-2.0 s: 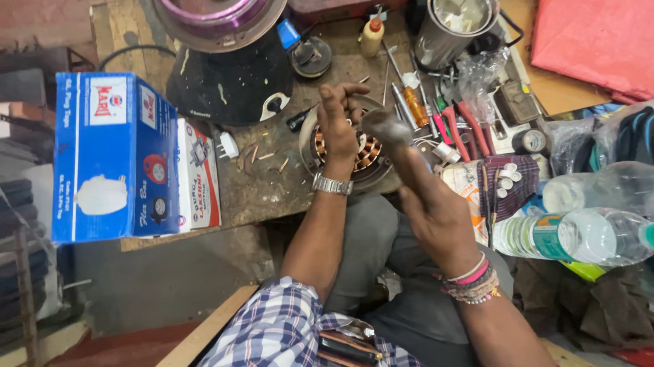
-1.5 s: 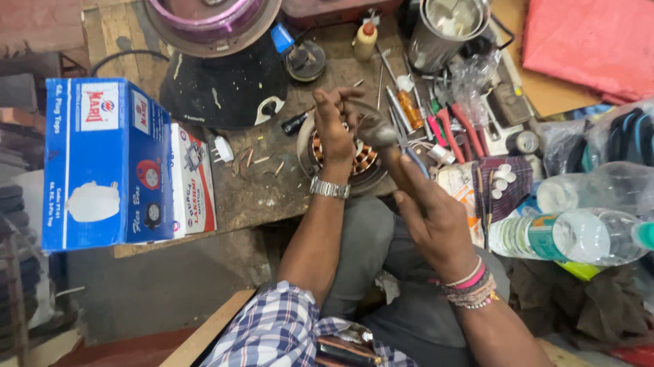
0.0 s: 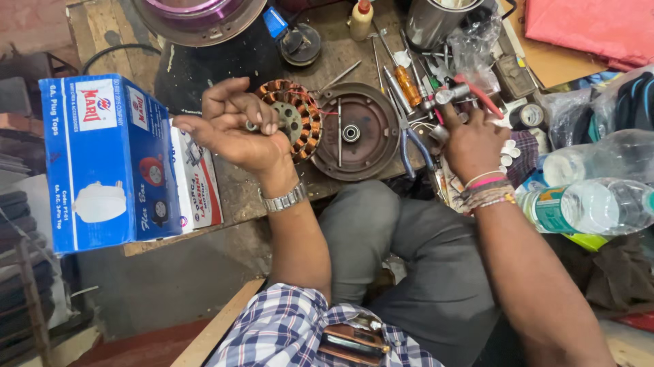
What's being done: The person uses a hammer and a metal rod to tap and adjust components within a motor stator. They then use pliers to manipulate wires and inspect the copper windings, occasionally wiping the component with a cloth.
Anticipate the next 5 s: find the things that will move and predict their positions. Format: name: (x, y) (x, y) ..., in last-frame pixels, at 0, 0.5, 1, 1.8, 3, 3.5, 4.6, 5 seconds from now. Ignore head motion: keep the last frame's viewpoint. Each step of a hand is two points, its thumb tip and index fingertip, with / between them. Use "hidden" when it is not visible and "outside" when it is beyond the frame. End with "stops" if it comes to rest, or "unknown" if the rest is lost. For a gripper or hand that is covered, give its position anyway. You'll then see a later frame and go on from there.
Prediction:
wooden-handled hammer: (455, 114) (471, 118) stops
copper-wound motor stator: (286, 120) (302, 125) (301, 121) (303, 126) (324, 125) (324, 124) (349, 139) (343, 137)
thin metal rod: (339, 133) (408, 104) (469, 79) (486, 90) stops
round maroon motor cover: (352, 131) (352, 131) (352, 131) (348, 132) (389, 81) (390, 79) (386, 72) (386, 72)
left hand: (175, 130)/(240, 88) (213, 112)/(274, 93) (203, 113)/(267, 92) (209, 112)/(270, 96) (240, 99)/(297, 97) (239, 98)/(296, 96) (281, 97)/(303, 104) (279, 98)/(301, 106)
right hand: (449, 136)/(446, 108) (338, 164)/(332, 158) (443, 86)/(444, 79) (382, 134)/(385, 134) (421, 106)/(416, 87) (421, 103)/(419, 86) (399, 136)/(391, 124) (370, 152)/(370, 134)

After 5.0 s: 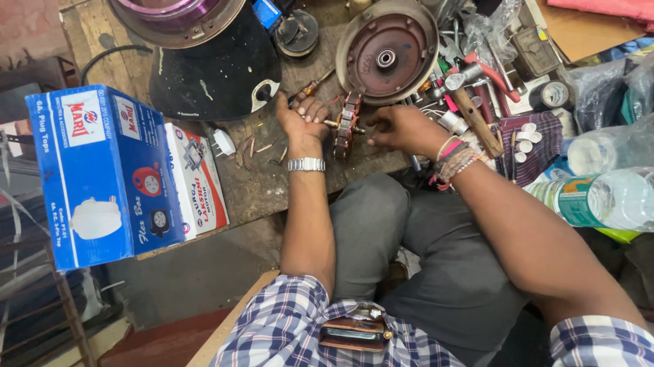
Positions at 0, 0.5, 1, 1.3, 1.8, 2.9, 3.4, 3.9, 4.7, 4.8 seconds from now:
right hand: (372, 143)/(371, 124) (364, 134)/(365, 124) (361, 134)/(358, 127) (357, 135)/(359, 125) (358, 137)/(356, 123) (359, 134)/(361, 124) (349, 125)/(351, 140) (346, 129)/(350, 142) (382, 154)/(383, 133) (403, 161)/(401, 132)

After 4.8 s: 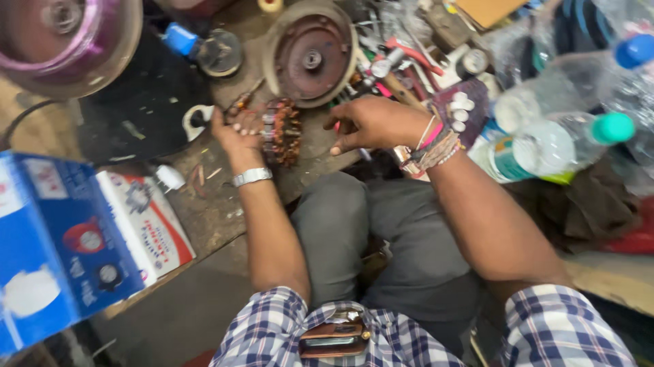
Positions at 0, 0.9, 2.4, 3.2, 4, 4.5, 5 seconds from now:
brown cloth rag: (588, 212) (588, 212) (324, 288) (317, 335) (330, 326) stops
left hand: (210, 105)/(232, 110) (215, 103)/(237, 107) (220, 106)/(242, 102) (221, 108)/(239, 106) (212, 121)/(232, 124) (230, 111)/(244, 112) (265, 103)/(254, 96)
right hand: (335, 153)/(330, 126) (513, 210)/(543, 188) (348, 318)/(341, 304) (352, 344)/(331, 319) (381, 114)/(382, 104) (329, 118)/(329, 114) (331, 121)/(329, 111)

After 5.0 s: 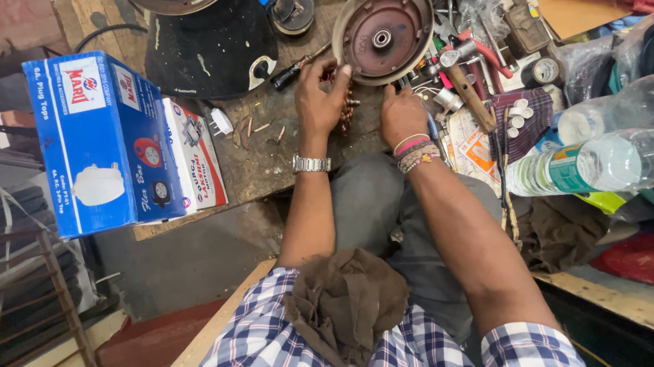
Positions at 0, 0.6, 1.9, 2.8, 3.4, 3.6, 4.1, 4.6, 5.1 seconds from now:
copper-wound motor stator: (342, 102) (329, 97) (336, 101) (337, 99) stops
red-handled pliers: (477, 51) (477, 39) (517, 21) (378, 121) (369, 122) (369, 121) (368, 118) (376, 116) (374, 116)
left hand: (346, 68)/(335, 60) (303, 63)/(309, 72) (325, 62)/(324, 64) (316, 62)/(315, 68) (317, 62)/(314, 68) (317, 62)/(313, 68) (319, 62)/(316, 69) (335, 57)/(326, 64) (323, 58)/(320, 66)
right hand: (392, 106)/(393, 95) (482, 61)/(484, 52) (502, 46)/(508, 57) (382, 149)/(386, 134) (374, 151)/(374, 126) (372, 150)/(370, 132) (368, 147)/(370, 120) (376, 143)/(374, 123) (374, 143)/(370, 123)

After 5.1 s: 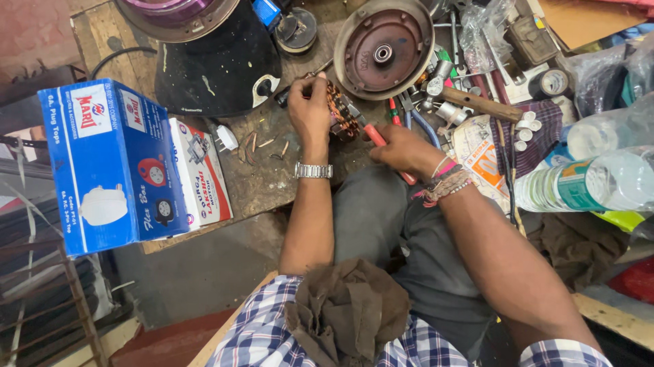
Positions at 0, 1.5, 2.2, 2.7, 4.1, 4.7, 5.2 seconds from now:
copper-wound motor stator: (338, 110) (344, 111) (338, 113) (340, 112) (371, 112) stops
red-handled pliers: (371, 131) (373, 132) (369, 132) (373, 130) (480, 77) stops
left hand: (320, 75)/(317, 82) (331, 77)/(326, 82) (325, 94)/(292, 96) (331, 96)/(279, 96) (345, 107)/(320, 87) (360, 108)/(315, 86) (354, 108)/(316, 87)
right hand: (373, 156)/(369, 136) (373, 157)/(376, 134) (376, 154)/(375, 130) (377, 158)/(379, 128) (384, 100)/(391, 79) (383, 90)/(393, 88) (389, 91)/(388, 84)

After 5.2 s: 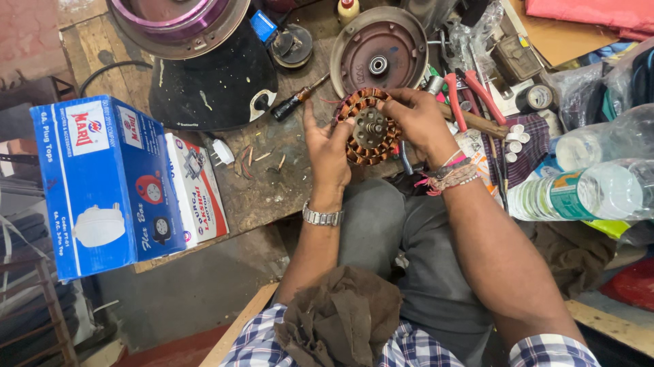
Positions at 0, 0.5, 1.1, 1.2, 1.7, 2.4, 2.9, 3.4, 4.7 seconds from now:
copper-wound motor stator: (369, 126) (359, 128) (345, 124) (346, 123) (349, 121) (350, 113) (355, 112) (355, 113) (358, 116)
brown cloth rag: (340, 316) (340, 316) (339, 329) (338, 330) (335, 331) (336, 319) stops
left hand: (348, 121)/(310, 100) (332, 121)/(311, 102) (319, 121)/(297, 105) (319, 121)/(298, 105) (322, 120)/(302, 102) (320, 118)/(306, 94) (325, 117)/(307, 91) (329, 118)/(306, 92) (335, 120)/(307, 90)
right hand: (382, 104)/(381, 97) (441, 102)/(426, 72) (364, 337)/(346, 294) (355, 326)/(349, 302) (364, 298)/(340, 300) (383, 114)/(377, 100) (385, 114)/(380, 100) (386, 117)/(380, 102) (387, 114)/(386, 96)

